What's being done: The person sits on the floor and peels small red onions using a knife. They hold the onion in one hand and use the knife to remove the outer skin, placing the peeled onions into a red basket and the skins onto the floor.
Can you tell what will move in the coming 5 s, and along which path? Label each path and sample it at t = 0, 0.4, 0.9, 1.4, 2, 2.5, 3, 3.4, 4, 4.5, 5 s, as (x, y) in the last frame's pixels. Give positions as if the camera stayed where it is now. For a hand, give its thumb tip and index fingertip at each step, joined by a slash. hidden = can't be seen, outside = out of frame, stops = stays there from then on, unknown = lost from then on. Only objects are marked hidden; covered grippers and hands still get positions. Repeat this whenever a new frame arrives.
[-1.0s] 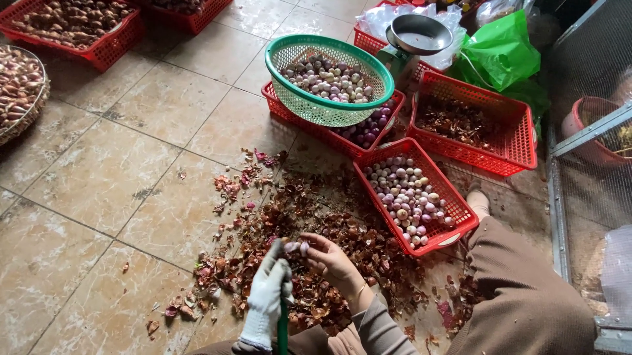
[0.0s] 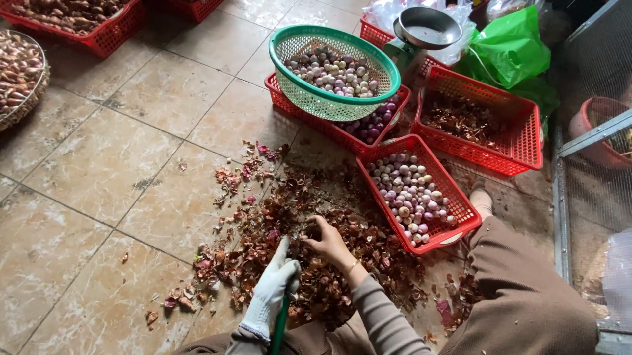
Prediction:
green-handled knife: (283, 308) (284, 306) (287, 303) (286, 305) (287, 306) (286, 304) (271, 300) (274, 304) (280, 307) (287, 306) (284, 303)
left hand: (295, 265)/(286, 237) (287, 256)/(286, 236) (296, 262)/(295, 237) (300, 270)/(298, 236) (299, 267)/(298, 239) (291, 261)/(288, 235) (262, 252)/(252, 231) (275, 258)/(266, 233) (283, 260)/(276, 237) (301, 269)/(297, 237) (292, 264)/(286, 231)
right hand: (307, 241)/(306, 220) (299, 245)/(300, 221) (302, 244)/(300, 240) (305, 242)/(300, 231) (305, 245)/(301, 237) (305, 246)/(300, 231) (343, 218)/(340, 210) (309, 252)/(305, 238) (301, 251)/(301, 224) (305, 244)/(305, 241) (307, 247)/(302, 232)

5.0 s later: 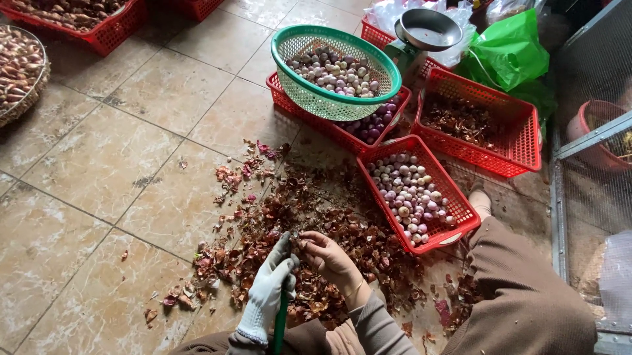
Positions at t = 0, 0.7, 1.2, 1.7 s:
left hand: (292, 263)/(286, 230) (294, 262)/(295, 240) stops
right hand: (307, 246)/(302, 231) (301, 254)/(298, 244) (304, 248)/(301, 241) (305, 244)/(299, 236)

